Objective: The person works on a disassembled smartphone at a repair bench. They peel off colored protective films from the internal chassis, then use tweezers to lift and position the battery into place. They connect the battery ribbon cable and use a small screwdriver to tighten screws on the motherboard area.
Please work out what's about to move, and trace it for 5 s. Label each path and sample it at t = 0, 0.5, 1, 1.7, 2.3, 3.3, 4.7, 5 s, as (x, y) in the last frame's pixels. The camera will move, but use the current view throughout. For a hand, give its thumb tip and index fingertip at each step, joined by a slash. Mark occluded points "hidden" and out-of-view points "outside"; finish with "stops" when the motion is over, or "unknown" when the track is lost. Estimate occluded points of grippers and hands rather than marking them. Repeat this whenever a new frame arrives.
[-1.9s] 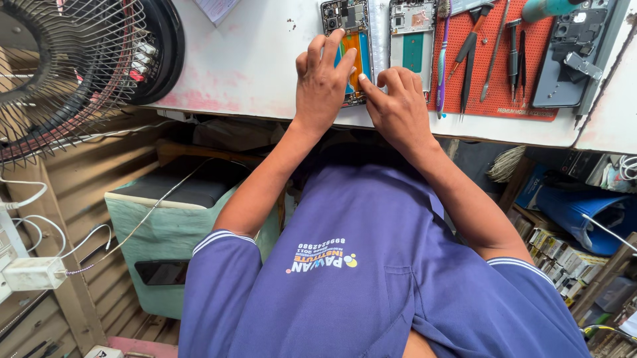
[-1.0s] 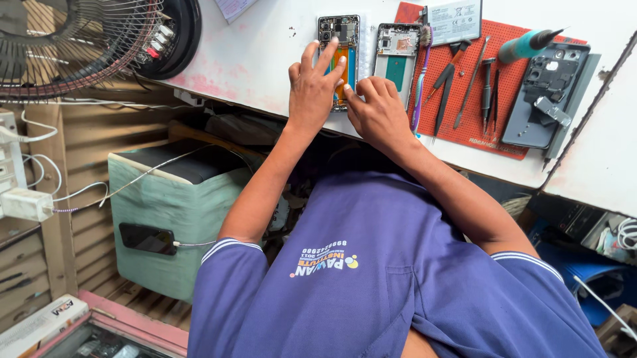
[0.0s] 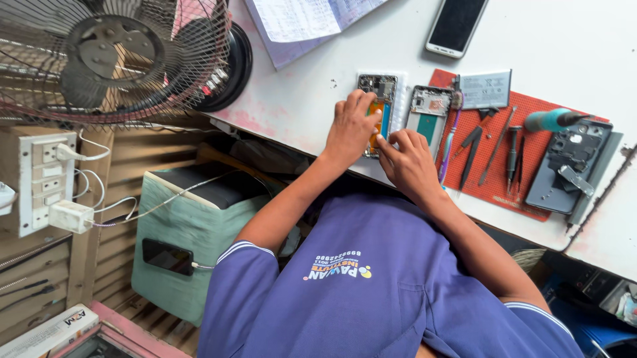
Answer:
gray phone battery: (485, 91) (485, 91) (485, 91) (485, 91) (485, 91) (470, 98) (410, 129) (411, 132)
left hand: (380, 126)/(385, 106) (375, 126)/(378, 107) (329, 92)/(325, 75) (330, 89)/(325, 72) (334, 93)/(333, 81) (318, 99)/(320, 90) (372, 117)/(373, 107) (378, 119)/(377, 110)
right hand: (381, 155)/(377, 139) (378, 152)/(373, 135) (401, 205)/(396, 192) (438, 259)/(426, 272) (440, 253)/(432, 267) (463, 106)/(464, 67) (407, 112)/(426, 86) (408, 115)/(428, 90)

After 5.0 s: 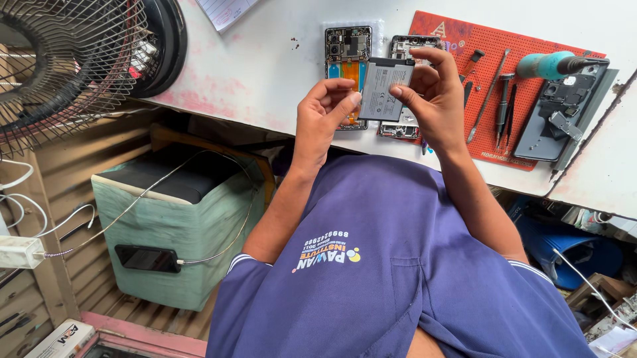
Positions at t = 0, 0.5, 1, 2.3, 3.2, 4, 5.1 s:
gray phone battery: (385, 89) (385, 99) (384, 96) (363, 95) (434, 86) (420, 85) (424, 86)
wide blue protective film: (334, 73) (334, 73) (334, 73) (334, 73) (334, 73) (334, 73) (340, 102)
narrow blue protective film: (362, 75) (362, 75) (362, 75) (362, 75) (362, 75) (362, 75) (365, 90)
left hand: (355, 98)/(352, 85) (350, 103)/(346, 86) (357, 100)/(345, 82) (338, 100)/(336, 92) (325, 84)/(316, 69) (358, 91)/(319, 65) (345, 91)/(335, 74)
right hand: (390, 90)/(412, 55) (392, 101)/(409, 64) (389, 98)/(409, 63) (355, 97)/(379, 56) (427, 85)/(465, 54) (413, 89)/(444, 50) (374, 109)/(374, 76)

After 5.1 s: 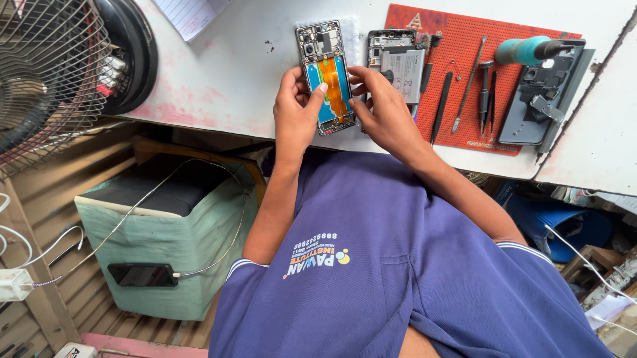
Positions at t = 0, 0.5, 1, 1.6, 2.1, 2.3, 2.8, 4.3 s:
open phone chassis with motherboard and orange ribbon: (325, 78) (320, 75) (339, 80) (386, 116) (390, 117) (394, 117) (398, 115) (390, 110)
black tweezers: (441, 107) (441, 107) (469, 107) (462, 124) (463, 124) (465, 122) (468, 118) (451, 118)
wide blue protective film: (318, 97) (318, 97) (326, 107) (363, 139) (370, 143) (374, 145) (378, 146) (370, 136)
narrow blue protective film: (343, 83) (343, 81) (360, 95) (395, 142) (399, 144) (404, 142) (406, 143) (402, 134)
left hand: (322, 85)/(311, 69) (309, 87)/(307, 66) (326, 86)/(327, 64) (364, 110)/(377, 86) (369, 114)/(379, 88) (372, 115)/(381, 88) (376, 115)/(384, 88) (356, 105)/(376, 84)
right hand: (353, 101)/(350, 68) (432, 120)/(446, 98) (445, 131)/(473, 98) (401, 115)/(428, 103) (405, 116)/(430, 106) (408, 112)/(436, 103) (410, 109)/(435, 101) (405, 118)/(415, 108)

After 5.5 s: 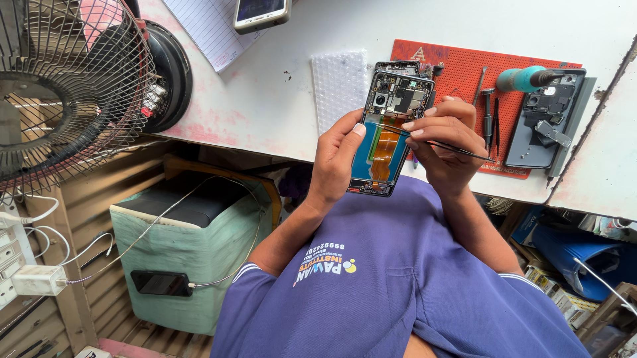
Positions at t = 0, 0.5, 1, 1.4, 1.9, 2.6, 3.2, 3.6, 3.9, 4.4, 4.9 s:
open phone chassis with motherboard and orange ribbon: (389, 133) (387, 134) (374, 122) (361, 109) (340, 93) (323, 92) (330, 101) (353, 108) (355, 107) (356, 107) (346, 98)
black tweezers: (441, 143) (438, 135) (436, 140) (422, 153) (431, 164) (494, 129) (475, 112) (444, 104) (445, 100) (444, 97) (443, 109)
wide blue protective film: (363, 153) (363, 154) (353, 151) (347, 146) (345, 152) (372, 134) (394, 120) stops
narrow blue protective film: (399, 155) (398, 156) (387, 141) (379, 123) (359, 106) (340, 100) (350, 111) (374, 122) (375, 120) (375, 121) (365, 122)
left hand: (361, 128)/(379, 111) (359, 127)/(378, 107) (344, 118)/(361, 97) (332, 106)/(348, 85) (313, 90)/(324, 69) (301, 84)/(310, 67) (306, 97)/(318, 78) (324, 112)/(339, 88) (328, 113)/(339, 88) (328, 112)/(339, 86) (317, 102)/(330, 80)
right hand: (402, 139)/(413, 136) (405, 137)/(419, 120) (401, 143)/(413, 123) (386, 159)/(395, 143) (398, 169)/(407, 156) (469, 127)/(487, 115) (452, 112)/(461, 102) (418, 108)/(429, 94) (421, 103)/(433, 90) (420, 99)/(429, 88) (415, 112)/(427, 105)

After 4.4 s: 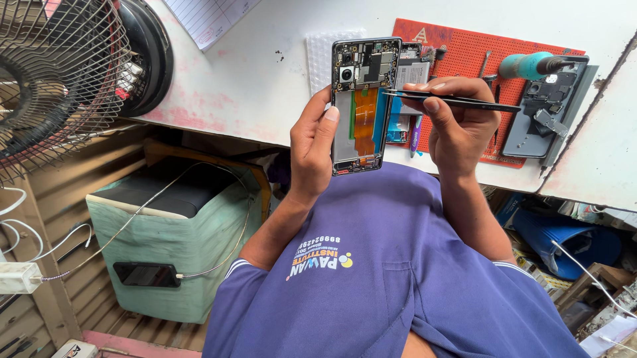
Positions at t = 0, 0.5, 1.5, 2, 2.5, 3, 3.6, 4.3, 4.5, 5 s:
open phone chassis with motherboard and orange ribbon: (362, 106) (351, 96) (335, 79) (338, 78) (333, 75) (324, 77) stops
black tweezers: hidden hidden (373, 111) (403, 60) (418, 75) (504, 68) (457, 78) (440, 67) stops
wide blue protective film: (395, 118) (395, 118) (395, 118) (395, 118) (395, 118) (395, 118) (395, 118) (395, 118) (395, 118) (445, 91)
narrow blue protective film: (381, 121) (366, 127) (348, 112) (357, 92) (377, 108) (424, 78) (438, 59) stops
left hand: (333, 111)/(344, 84) (321, 100)/(334, 76) (306, 76)/(315, 53) (307, 75)/(321, 55) (302, 71)/(316, 50) (303, 73)/(313, 57) stops
right hand: (430, 101)/(439, 90) (424, 114)/(436, 107) (431, 121)/(441, 116) (447, 117)/(453, 114) (461, 125)/(465, 119) (491, 92)/(504, 82) (439, 116)/(463, 85) (449, 86)/(453, 82) (408, 99)/(413, 82) (446, 95)/(454, 87)

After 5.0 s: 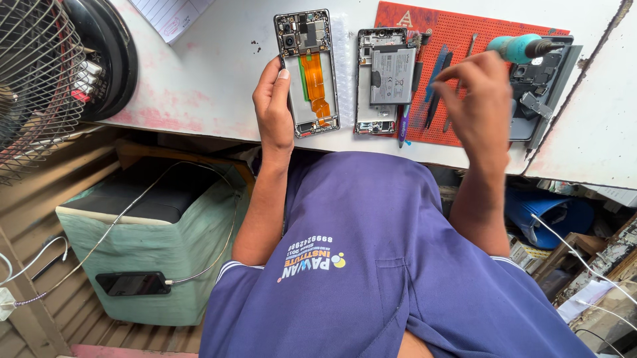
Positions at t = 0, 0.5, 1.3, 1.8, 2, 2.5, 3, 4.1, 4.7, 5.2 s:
open phone chassis with motherboard and orange ribbon: (308, 73) (309, 75) (317, 71) (328, 72) (333, 74) (334, 74) (347, 75) (343, 70) (338, 72) (338, 73)
gray phone battery: (392, 75) (392, 73) (393, 79) (403, 75) (404, 78) (388, 88) (356, 94) (350, 90) (343, 89) (342, 90)
left hand: (284, 72)/(296, 53) (286, 72)/(298, 53) (295, 75)/(303, 53) (333, 97)/(317, 56) (339, 94)/(324, 58) (337, 87)/(326, 58) (319, 86)/(328, 61) (333, 86)/(327, 58) (324, 83)/(318, 53) (324, 85)/(319, 56)
right hand: (435, 87)/(443, 78) (372, 83)/(394, 77) (383, 76)/(424, 40) (390, 75)/(445, 37) (393, 77)/(448, 41) (377, 90)/(424, 56) (348, 95)/(383, 55) (362, 82)/(379, 58) (363, 87)/(359, 61) (365, 88)/(366, 66)

